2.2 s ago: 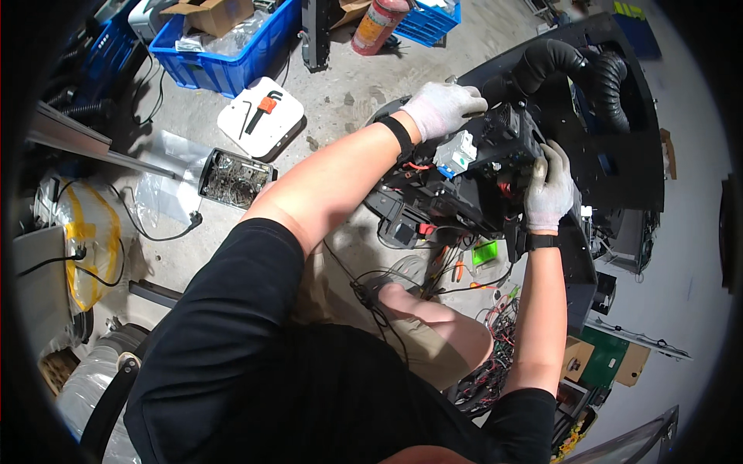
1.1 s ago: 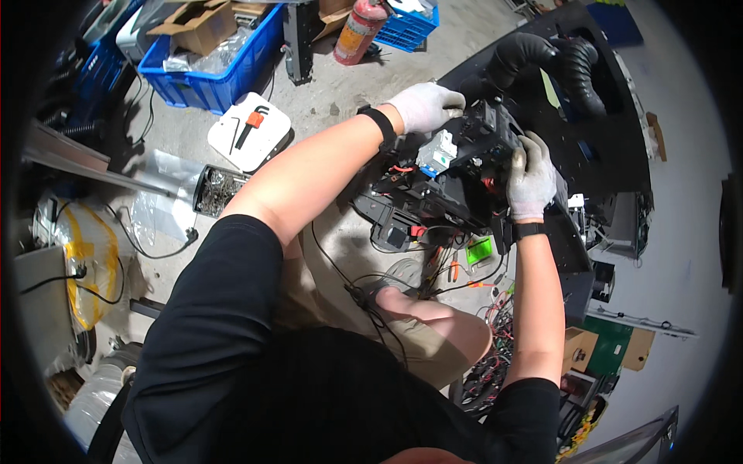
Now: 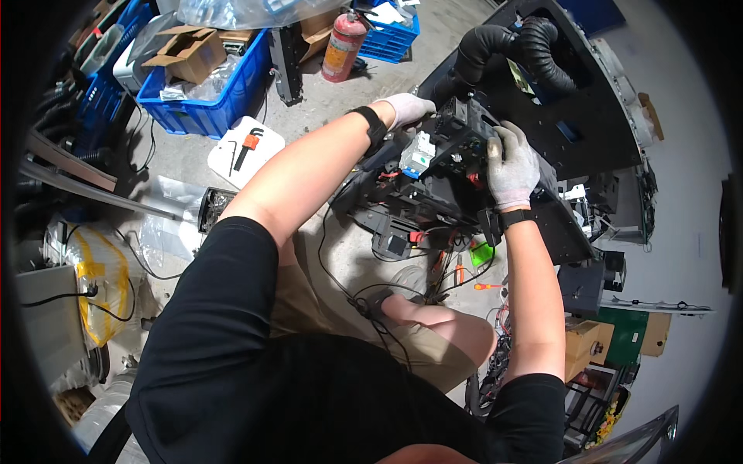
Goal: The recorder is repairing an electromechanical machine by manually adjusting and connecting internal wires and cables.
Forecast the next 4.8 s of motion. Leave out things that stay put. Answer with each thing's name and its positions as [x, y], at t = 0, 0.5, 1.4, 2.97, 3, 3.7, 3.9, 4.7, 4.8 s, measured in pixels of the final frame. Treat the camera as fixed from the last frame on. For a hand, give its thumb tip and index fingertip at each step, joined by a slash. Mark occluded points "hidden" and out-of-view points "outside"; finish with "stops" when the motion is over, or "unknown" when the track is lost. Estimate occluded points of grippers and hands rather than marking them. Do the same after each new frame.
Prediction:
small metal hex key: hidden hidden [441, 84] [457, 97] [458, 97] [459, 99] [465, 96] stops
left hand: [434, 110]/[422, 123] [431, 118]/[419, 119] [439, 80]/[434, 70] [453, 99]/[451, 94] [453, 99]/[451, 94] [454, 100]/[452, 97] [451, 101]/[456, 94] [458, 102]/[458, 99] [460, 99]/[460, 98]
right hand: [490, 140]/[497, 131] [490, 138]/[498, 128] [494, 137]/[500, 129] [497, 139]/[503, 129] [497, 139]/[503, 129] [499, 140]/[504, 130] stops

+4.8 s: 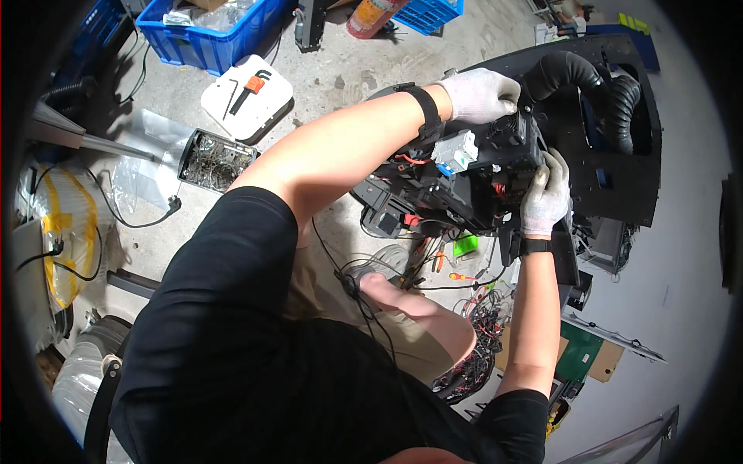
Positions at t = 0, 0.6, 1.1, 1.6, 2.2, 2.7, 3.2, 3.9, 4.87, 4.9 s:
small metal hex key: [519, 110] [513, 109] [517, 113] [514, 97] [508, 100] [503, 102] [493, 108] [499, 95] [493, 90] [492, 89]
left hand: [513, 109]/[512, 107] [502, 107]/[506, 103] [506, 115]/[507, 109] [514, 93]/[503, 87] [493, 84]/[488, 80] [498, 102]/[497, 94] [488, 105]/[494, 101] [499, 89]/[487, 84] [486, 87]/[489, 84] [486, 88]/[490, 85]
right hand: [542, 165]/[545, 153] [534, 161]/[541, 152] [532, 162]/[539, 153] stops

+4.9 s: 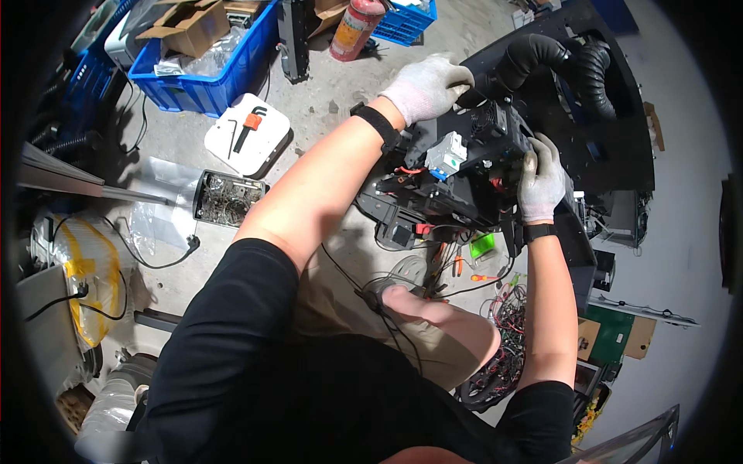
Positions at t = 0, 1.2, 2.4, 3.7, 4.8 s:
left hand: [464, 88]/[468, 84] [477, 99]/[477, 92] [492, 103]/[489, 100] [500, 98]/[499, 100] [498, 115]/[496, 103]
right hand: [527, 151]/[531, 140] [474, 94]/[488, 87] [481, 75]/[485, 76] [482, 70]/[478, 71] [471, 69]/[483, 69]

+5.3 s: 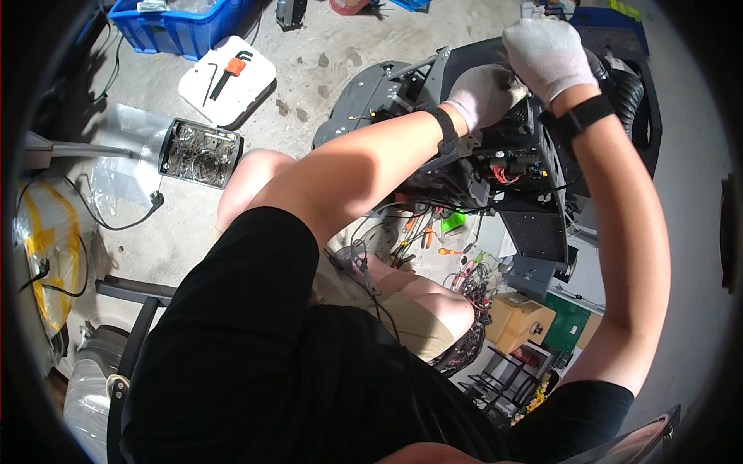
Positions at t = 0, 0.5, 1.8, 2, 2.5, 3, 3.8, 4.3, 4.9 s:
left hand: [519, 88]/[512, 87] [505, 92]/[506, 87] [511, 95]/[509, 93] [515, 94]/[515, 88] [514, 96]/[514, 90] [522, 113]/[522, 91] [507, 85]/[503, 81] [508, 86]/[503, 79] [520, 86]/[512, 80]
right hand: [510, 46]/[514, 46] [506, 50]/[509, 54] [503, 54]/[510, 56] [507, 56]/[504, 53] [514, 50]/[517, 53] [508, 58]/[508, 57] [499, 59]/[501, 56] [503, 55]/[509, 48] [507, 53]/[505, 48]

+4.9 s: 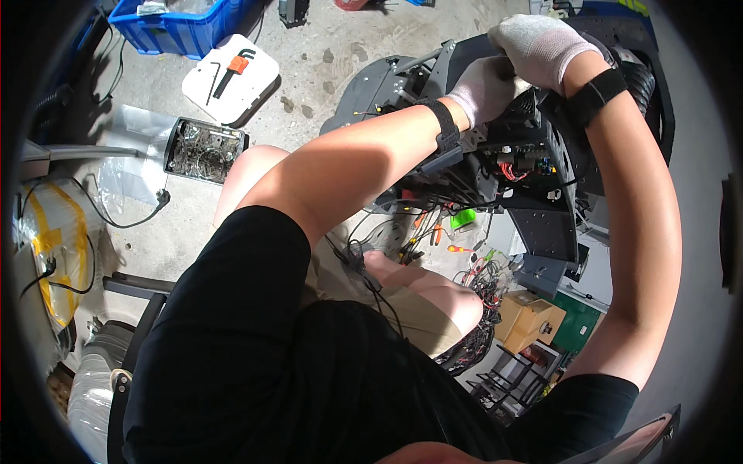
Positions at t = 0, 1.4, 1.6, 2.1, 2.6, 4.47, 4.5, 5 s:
left hand: [532, 82]/[523, 76] [521, 83]/[514, 70] [540, 106]/[532, 83] [529, 129]/[522, 98] [534, 131]/[532, 91] stops
right hand: [518, 47]/[515, 42] [503, 51]/[493, 48] [507, 52]/[496, 51] [496, 59]/[494, 58] [518, 54]/[513, 51] [516, 48]/[509, 50] [516, 50]/[510, 51] [502, 47]/[505, 38]

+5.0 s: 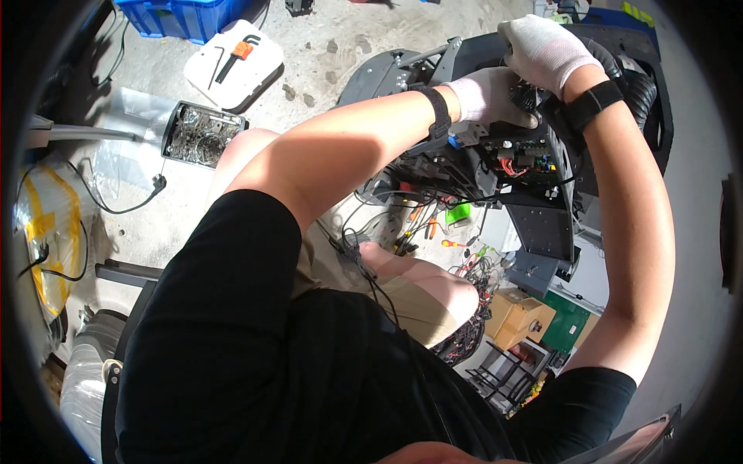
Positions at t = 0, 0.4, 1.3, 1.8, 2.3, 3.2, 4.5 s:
left hand: [534, 127]/[531, 96] [534, 129]/[530, 92] [521, 72]/[512, 65] [507, 69]/[501, 69] [488, 57]/[482, 57] [469, 37]/[453, 45] [474, 42]/[470, 39]
right hand: [511, 48]/[513, 40] [519, 47]/[515, 39] [517, 42]/[512, 30] [551, 126]/[552, 116] [538, 111]/[538, 102] [511, 81]/[507, 73] [507, 80]/[503, 70]

